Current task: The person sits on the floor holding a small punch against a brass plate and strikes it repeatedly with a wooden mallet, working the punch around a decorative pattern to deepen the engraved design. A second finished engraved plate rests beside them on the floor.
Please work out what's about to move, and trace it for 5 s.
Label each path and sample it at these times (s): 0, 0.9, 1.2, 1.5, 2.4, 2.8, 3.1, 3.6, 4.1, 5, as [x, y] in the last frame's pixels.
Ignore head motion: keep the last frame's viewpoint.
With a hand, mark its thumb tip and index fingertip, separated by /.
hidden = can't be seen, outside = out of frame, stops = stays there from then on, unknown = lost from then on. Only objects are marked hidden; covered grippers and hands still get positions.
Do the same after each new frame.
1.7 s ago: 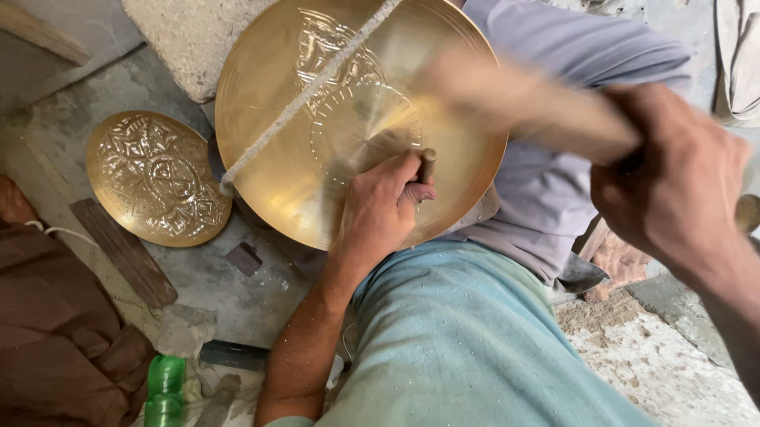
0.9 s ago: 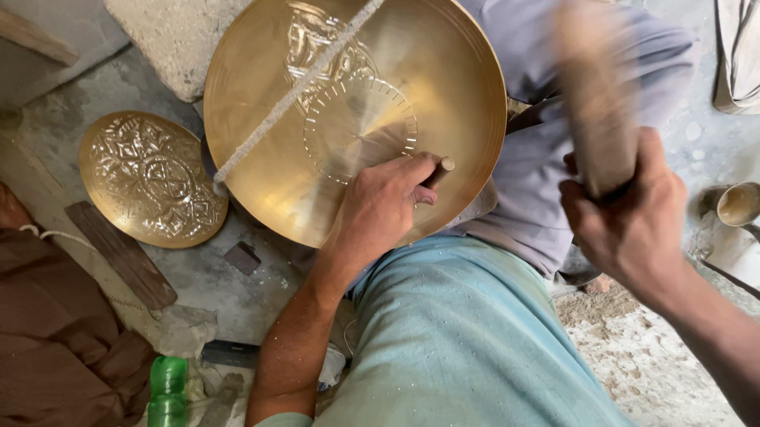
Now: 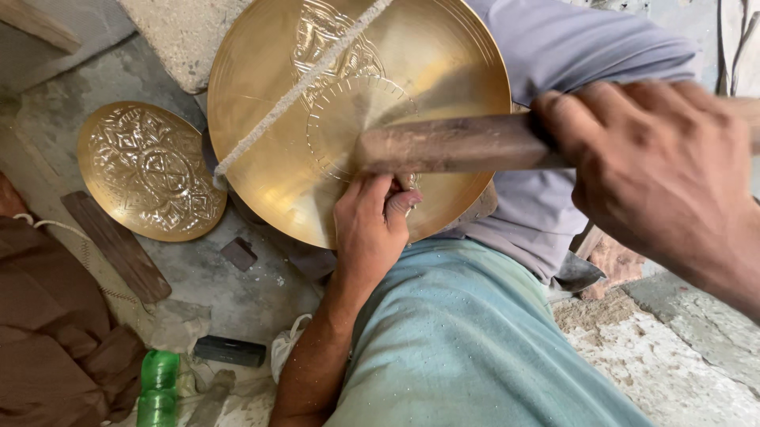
wooden mallet stick: [546, 139] [557, 151] [559, 153] [609, 125] [559, 134] [560, 135] [561, 140] [546, 181] [554, 195] [658, 121]
small engraving punch: [404, 183] [417, 177] [419, 175] [420, 175] [415, 177] [416, 176] [416, 178] [412, 186] [410, 184] [257, 254]
left hand: [420, 187]/[402, 181] [422, 194]/[411, 174] [420, 194]/[412, 175] [421, 194]/[412, 175] [415, 196]/[410, 177] [416, 197]/[409, 175] [417, 199]/[409, 178] [418, 202]/[412, 178] [414, 205]/[406, 184] [286, 254]/[258, 236]
right hand: [575, 139]/[568, 82] [587, 178]/[613, 131] [591, 186]/[605, 137] [585, 196]/[616, 144] [582, 194]/[607, 147] [578, 183]/[615, 130] [578, 184]/[608, 135] [579, 206]/[600, 149] [584, 205]/[591, 167] [591, 155]/[618, 140]

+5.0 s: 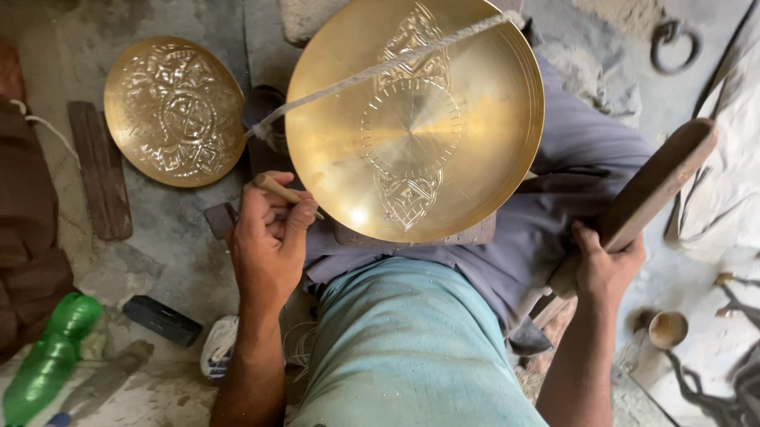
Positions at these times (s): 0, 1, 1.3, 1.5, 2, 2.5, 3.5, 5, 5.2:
wooden mallet stick: [635, 205] [688, 155] [571, 40] [487, 28] [450, 58] [463, 88] [450, 32] [437, 100] [392, 72]
small engraving punch: [285, 195] [366, 125] [373, 114] [377, 115] [367, 113] [368, 126] [361, 125] [359, 148] [353, 145]
left hand: [312, 203]/[291, 181] [381, 143]/[363, 114] [383, 136]/[368, 113] [382, 135]/[371, 118] [380, 133]/[362, 123] [379, 136]/[362, 121] [372, 140]/[359, 123] [374, 153]/[356, 151] [373, 153]/[355, 153]
right hand: [579, 217]/[602, 213] [610, 204]/[637, 180] [561, 149]/[609, 61] [502, 127]/[510, 56] [512, 105]/[508, 33] [506, 88]/[478, 29] [479, 89]/[458, 32] [467, 91]/[428, 54] [457, 95]/[425, 45]

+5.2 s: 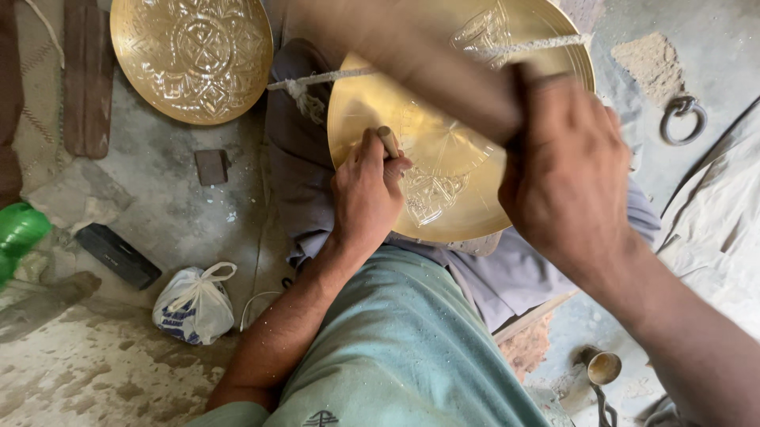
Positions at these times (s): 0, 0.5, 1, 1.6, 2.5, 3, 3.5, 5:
wooden mallet stick: [469, 93] [468, 132] [464, 144] [486, 124] [460, 110] [456, 115] [496, 125] [522, 154]
small engraving punch: [389, 144] [387, 156] [399, 168] [406, 149] [395, 159] [391, 165] [391, 166] [395, 184]
left hand: [406, 157]/[389, 152] [404, 161]/[387, 160] [410, 172]/[396, 168] [404, 168]/[399, 155] [405, 176]/[395, 169] [406, 180]/[392, 176] [408, 178]/[392, 174] [415, 187]/[392, 188]
right hand: [525, 135]/[513, 78] [509, 123]/[487, 82] [517, 139]/[493, 92] [534, 134]/[529, 89] [521, 152]/[510, 113] [525, 123]/[493, 89] [538, 128]/[514, 110] [552, 149]/[541, 118]

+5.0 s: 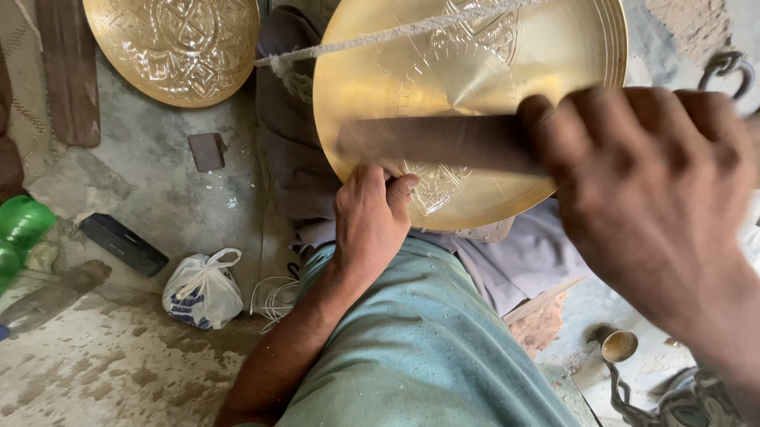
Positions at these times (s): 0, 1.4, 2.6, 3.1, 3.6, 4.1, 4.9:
wooden mallet stick: [534, 142] [552, 124] [547, 101] [563, 110] [537, 63] [586, 117] [655, 260]
small engraving punch: [393, 172] [403, 164] [406, 161] [408, 163] [409, 160] [370, 157] [471, 151]
left hand: [416, 175]/[391, 176] [419, 176]/[397, 165] [426, 180]/[398, 159] [428, 180]/[399, 168] [430, 181]/[403, 171] [402, 168]/[378, 155] [470, 180]/[477, 149]
right hand: [570, 135]/[558, 100] [604, 112]/[574, 79] [614, 109]/[578, 52] [621, 110]/[575, 73] [609, 102]/[581, 52] [670, 155]/[650, 102] [610, 279]/[617, 271]

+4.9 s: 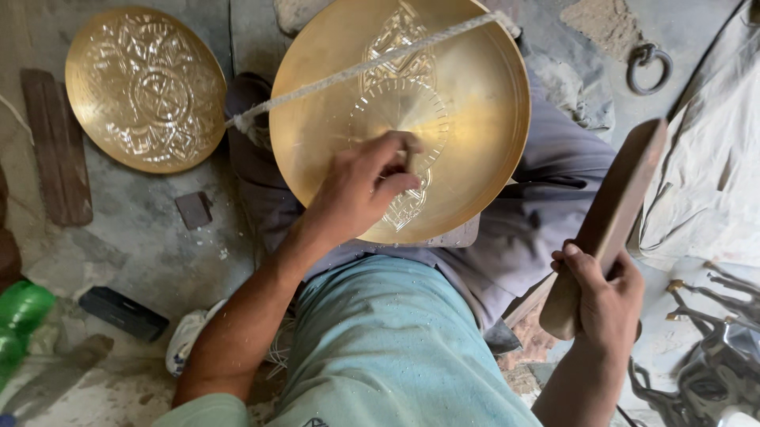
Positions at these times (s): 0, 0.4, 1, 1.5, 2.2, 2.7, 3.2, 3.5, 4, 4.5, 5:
wooden mallet stick: [604, 225] [570, 194] [518, 215] [502, 211] [604, 185] [548, 179] [491, 189] [491, 185] [478, 189] [492, 169] [508, 145]
small engraving punch: [410, 155] [458, 187] [459, 199] [449, 197] [436, 189] [428, 185] [421, 186] [419, 182] [411, 185] [404, 180] [333, 168]
left hand: [415, 180]/[414, 152] [449, 200]/[462, 178] [438, 202]/[467, 191] [433, 199]/[463, 188] [423, 198]/[439, 183] [416, 198]/[430, 182] [413, 193]/[423, 180] [411, 192]/[417, 180] [405, 195]/[411, 180] [399, 193]/[400, 175] [356, 177]/[343, 173]
right hand: [570, 250]/[576, 243] [521, 260]/[549, 235] [511, 250]/[545, 232] [518, 250]/[540, 227] [522, 233]/[543, 216] [516, 218]/[544, 207] [505, 222]/[532, 196] [505, 221]/[528, 191] [507, 218]/[524, 192] [504, 205]/[522, 184] [495, 201]/[528, 158]

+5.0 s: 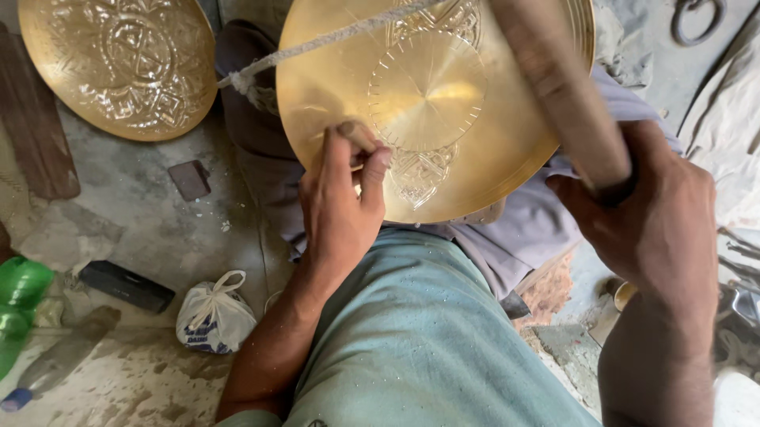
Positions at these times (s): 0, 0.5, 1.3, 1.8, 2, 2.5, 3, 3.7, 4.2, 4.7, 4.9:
wooden mallet stick: [576, 113] [555, 85] [433, 93] [458, 86] [472, 78] [493, 86] [494, 80] [516, 66] [661, 92] [598, 213] [595, 211]
small engraving punch: [365, 141] [365, 164] [368, 163] [377, 159] [374, 162] [380, 164] [394, 158] [394, 152] [249, 168] [346, 156] [421, 165]
left hand: [392, 153]/[376, 147] [391, 163]/[371, 156] [397, 165]/[380, 171] [404, 162]/[379, 168] [399, 162]/[375, 159] [404, 160]/[382, 155] [413, 163]/[389, 159] [414, 167]/[394, 155] [286, 165]/[255, 158] [376, 182]/[358, 155] [427, 189]/[421, 158]
right hand: [552, 179]/[600, 129] [591, 140]/[605, 77] [495, 87]/[448, 35] [526, 80]/[483, 54] [537, 76]/[502, 43] [539, 82]/[483, 49] [560, 84]/[498, 43] [574, 90]/[512, 51] [595, 166]/[626, 167] [550, 224]/[565, 217] [549, 226]/[566, 220]

